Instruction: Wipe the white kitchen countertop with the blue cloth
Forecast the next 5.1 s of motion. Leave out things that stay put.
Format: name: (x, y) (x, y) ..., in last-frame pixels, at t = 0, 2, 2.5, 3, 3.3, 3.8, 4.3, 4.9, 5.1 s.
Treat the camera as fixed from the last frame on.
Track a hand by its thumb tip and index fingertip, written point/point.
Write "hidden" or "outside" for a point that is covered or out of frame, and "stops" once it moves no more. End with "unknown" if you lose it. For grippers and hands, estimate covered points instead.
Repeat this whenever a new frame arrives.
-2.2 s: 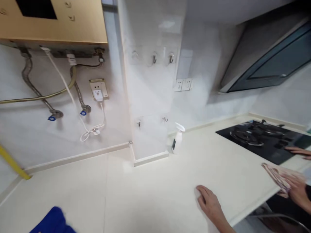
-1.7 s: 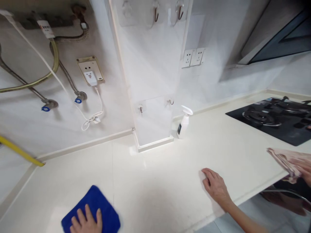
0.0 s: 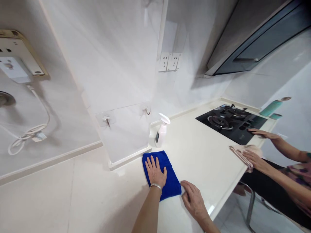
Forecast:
blue cloth: (161, 175) hidden outside outside outside outside outside outside outside

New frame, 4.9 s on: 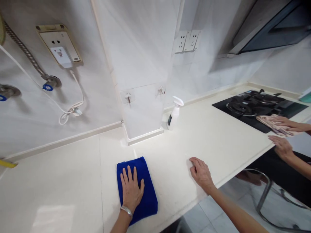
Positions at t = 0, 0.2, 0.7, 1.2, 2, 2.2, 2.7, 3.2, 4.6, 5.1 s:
blue cloth: (137, 190) (137, 189) (142, 184) (148, 174) (162, 152) (162, 151) (158, 163) (131, 181) (116, 145) (115, 144)
left hand: (140, 179)/(135, 167) (140, 179)/(135, 167) (145, 175)/(140, 163) (151, 166)/(144, 155) (165, 146)/(157, 138) (165, 145)/(158, 137) (160, 158)/(157, 147) (133, 182)/(132, 171) (119, 139)/(114, 133) (118, 139)/(114, 133)

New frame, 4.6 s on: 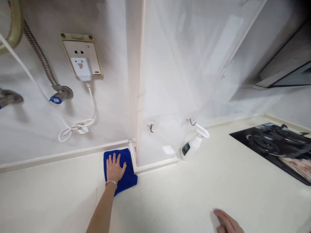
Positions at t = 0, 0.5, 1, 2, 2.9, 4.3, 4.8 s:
blue cloth: (120, 171) (119, 170) (118, 194) (125, 222) (118, 199) (117, 169) (115, 183)
left hand: (124, 163)/(119, 154) (124, 163)/(119, 154) (122, 187)/(118, 175) (139, 212)/(137, 195) (132, 182)/(127, 171) (130, 161)/(128, 152) (128, 176)/(126, 165)

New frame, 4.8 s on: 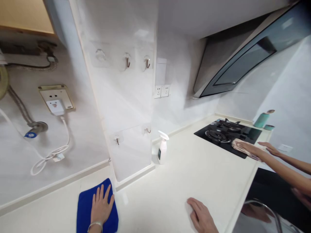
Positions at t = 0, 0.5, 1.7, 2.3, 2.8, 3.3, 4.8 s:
blue cloth: (98, 209) outside outside (159, 231) (172, 215) (170, 199) (127, 231)
left hand: (112, 197)/(109, 186) (135, 219)/(130, 204) outside/(88, 232) outside/(86, 232) unknown
right hand: (194, 213)/(189, 203) (195, 214)/(189, 204) (166, 230)/(158, 214) outside (168, 213)/(163, 195) (164, 184)/(159, 175) (114, 223)/(116, 201)

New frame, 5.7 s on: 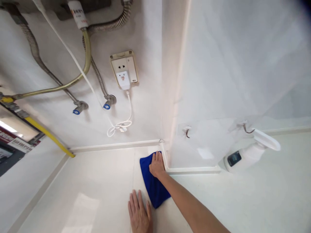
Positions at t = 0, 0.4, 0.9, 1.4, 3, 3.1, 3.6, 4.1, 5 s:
blue cloth: (155, 178) (156, 178) (153, 163) (152, 170) outside outside (234, 216) outside outside
right hand: (150, 166)/(154, 154) (146, 176)/(147, 164) (145, 159)/(149, 149) (145, 168)/(148, 156) (241, 220)/(234, 197) (232, 215)/(225, 193) (215, 191)/(209, 175) (268, 214)/(267, 198) (201, 225)/(201, 207)

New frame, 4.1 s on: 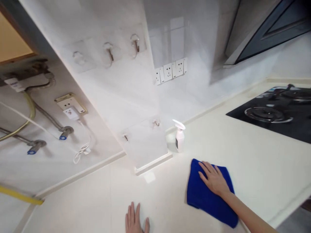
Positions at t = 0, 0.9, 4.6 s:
blue cloth: (211, 192) (172, 228) (148, 205)
left hand: (142, 219)/(138, 205) (141, 219)/(139, 206) outside
right hand: (200, 174)/(199, 163) (165, 206)/(164, 192) (145, 218)/(137, 204)

